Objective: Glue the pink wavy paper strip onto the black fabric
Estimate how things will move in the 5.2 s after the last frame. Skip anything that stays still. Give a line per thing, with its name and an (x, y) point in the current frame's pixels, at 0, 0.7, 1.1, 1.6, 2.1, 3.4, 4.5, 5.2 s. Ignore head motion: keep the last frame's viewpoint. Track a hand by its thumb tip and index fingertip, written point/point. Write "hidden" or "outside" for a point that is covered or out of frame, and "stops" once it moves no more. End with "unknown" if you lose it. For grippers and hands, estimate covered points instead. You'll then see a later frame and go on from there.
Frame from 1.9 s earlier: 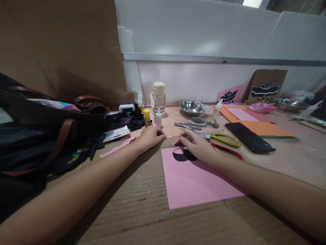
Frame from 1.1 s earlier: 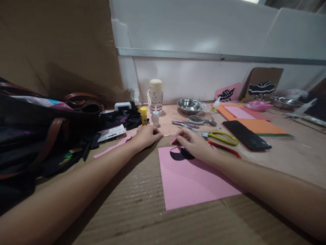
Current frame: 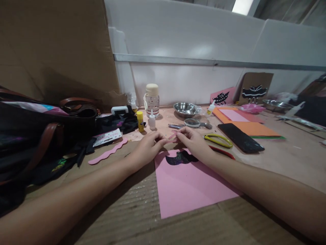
small pink paper scrap: (173, 137) (171, 141) (171, 141) (169, 142) (169, 143) (167, 141) stops
right hand: (175, 133)/(177, 136) (169, 139)/(174, 141) (170, 138)/(173, 140) (169, 141)/(171, 143) (168, 141)/(171, 145) (166, 141)/(168, 143) (167, 141)/(169, 143) (167, 141)/(167, 137)

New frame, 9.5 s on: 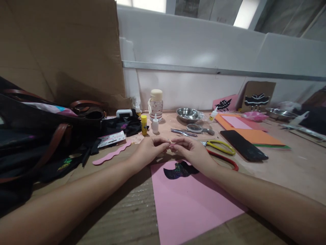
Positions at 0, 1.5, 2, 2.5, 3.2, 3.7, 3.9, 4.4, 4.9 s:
pink wavy paper strip: (112, 154) (112, 154) (112, 154) (112, 153) (121, 146) (120, 147) (119, 147) (110, 154) (118, 162)
left hand: (171, 145)/(169, 143) (173, 148)/(172, 147) (173, 150)/(171, 149) (118, 142)/(117, 138) (123, 152)/(124, 145) (122, 153)/(124, 146) (122, 152)/(123, 147) (119, 144)/(119, 144) (129, 149)/(130, 152)
right hand: (172, 146)/(171, 145) (189, 128)/(191, 125) (190, 114)/(192, 113) (185, 169)/(182, 171) (178, 157)/(176, 161) (178, 155)/(175, 156) (178, 155)/(175, 157) (180, 157)/(177, 159) (177, 176)/(173, 167)

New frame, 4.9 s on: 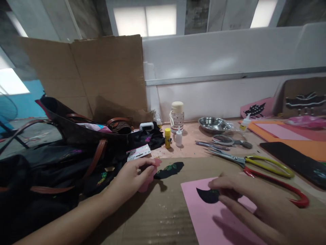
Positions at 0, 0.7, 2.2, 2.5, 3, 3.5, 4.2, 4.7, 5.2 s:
pink wavy paper strip: (148, 178) (177, 179) (185, 187) stops
large black fabric piece: (144, 139) (144, 139) (144, 139) (143, 138) (128, 130) (218, 206) hidden hidden outside
left hand: (158, 165)/(158, 168) (176, 178)/(177, 167) (147, 141)/(146, 136) (146, 134)/(143, 131) (115, 90)/(117, 98) (204, 196)/(219, 168) unknown
right hand: (219, 204)/(210, 190) (176, 163)/(185, 171) (185, 162)/(182, 158) (185, 162)/(181, 158) (185, 155)/(183, 154) (193, 173)/(175, 168) unknown

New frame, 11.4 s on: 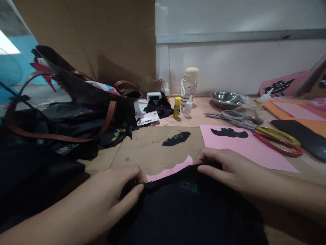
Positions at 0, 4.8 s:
large black fabric piece: (186, 211) (144, 156)
left hand: (147, 180)/(146, 189) outside

